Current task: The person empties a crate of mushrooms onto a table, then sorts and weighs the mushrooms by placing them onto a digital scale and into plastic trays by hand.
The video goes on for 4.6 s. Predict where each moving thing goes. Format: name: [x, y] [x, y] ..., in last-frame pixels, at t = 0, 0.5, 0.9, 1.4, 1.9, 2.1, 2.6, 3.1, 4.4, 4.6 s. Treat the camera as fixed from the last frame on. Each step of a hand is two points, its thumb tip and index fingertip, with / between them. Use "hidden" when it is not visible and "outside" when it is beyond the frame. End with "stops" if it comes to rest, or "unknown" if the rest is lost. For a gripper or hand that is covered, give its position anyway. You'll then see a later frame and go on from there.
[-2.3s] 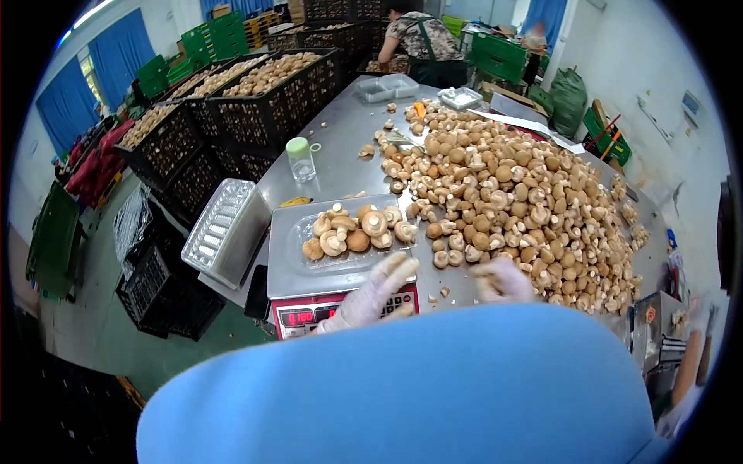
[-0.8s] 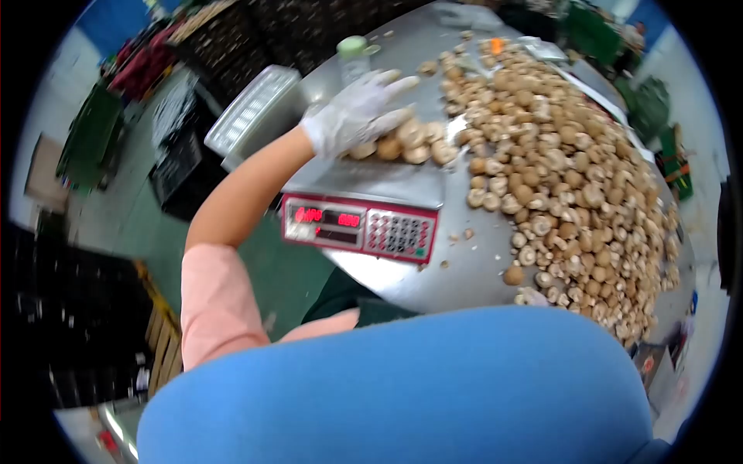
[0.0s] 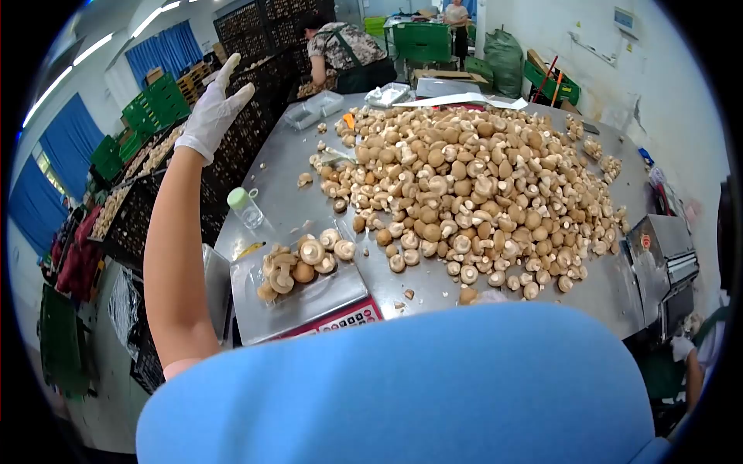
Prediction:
clear plastic tray filled with mushrooms: [302, 262] [302, 262] [297, 262] [291, 272] [292, 273] [291, 272] [298, 270] stops
left hand: [253, 86]/[236, 56] [278, 254]/[275, 229] [267, 260]/[259, 242] [254, 277]/[250, 264] [253, 282]/[253, 277] [252, 284]/[252, 276] [242, 287]/[241, 272] [244, 302]/[239, 289] [257, 292]/[257, 264] [260, 290]/[256, 269]
right hand: [475, 309]/[475, 304] [333, 256]/[324, 238] [309, 236]/[303, 211] [304, 262]/[302, 246] [306, 259]/[301, 247] [302, 262]/[304, 250] [315, 223]/[315, 208] [344, 235]/[347, 230] [350, 239]/[350, 233] [351, 239]/[349, 230]

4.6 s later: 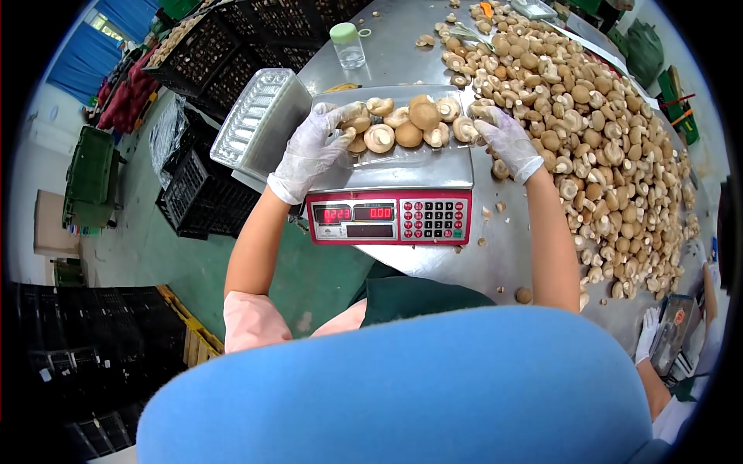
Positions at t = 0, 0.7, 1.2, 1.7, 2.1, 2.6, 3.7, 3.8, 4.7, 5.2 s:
clear plastic tray filled with mushrooms: [406, 125] [408, 125] [401, 127] [549, 217] [602, 330] [607, 343] stops
left hand: [353, 134]/[358, 109] [360, 128]/[361, 99] [349, 138]/[344, 114] [494, 205]/[490, 156] [591, 321]/[600, 288] [586, 327]/[602, 297] [495, 299]/[511, 296] [492, 302]/[508, 300] [452, 349]/[471, 349] [532, 303]/[551, 297]
right hand: [476, 122]/[473, 112] [482, 120]/[478, 116] [474, 118]/[473, 115] [595, 239]/[599, 227] [622, 350]/[624, 345] [631, 354]/[634, 354] [596, 313]/[606, 307] [597, 315]/[606, 308] [599, 317]/[609, 309] [576, 308]/[606, 278]

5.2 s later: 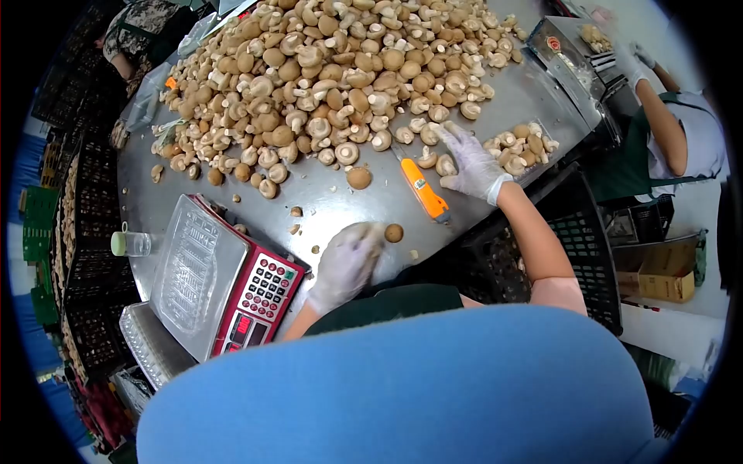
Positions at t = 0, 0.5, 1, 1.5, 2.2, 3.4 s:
round brown mushroom: [359, 177] [359, 177] [347, 155] [336, 161] [320, 170] hidden
handful of mushrooms: [439, 162] [419, 142] [414, 135] [402, 127] [354, 135] [183, 249]
left hand: [384, 248]/[389, 226] [364, 213]/[366, 193] [357, 171]/[357, 155] [348, 164]/[349, 151] [325, 180]/[311, 154] [183, 291]/[150, 262]
right hand: [448, 178]/[436, 126] [421, 161]/[411, 122] [411, 150]/[407, 123] [398, 133]/[395, 126] [342, 152]/[345, 131] [226, 120]/[218, 97]

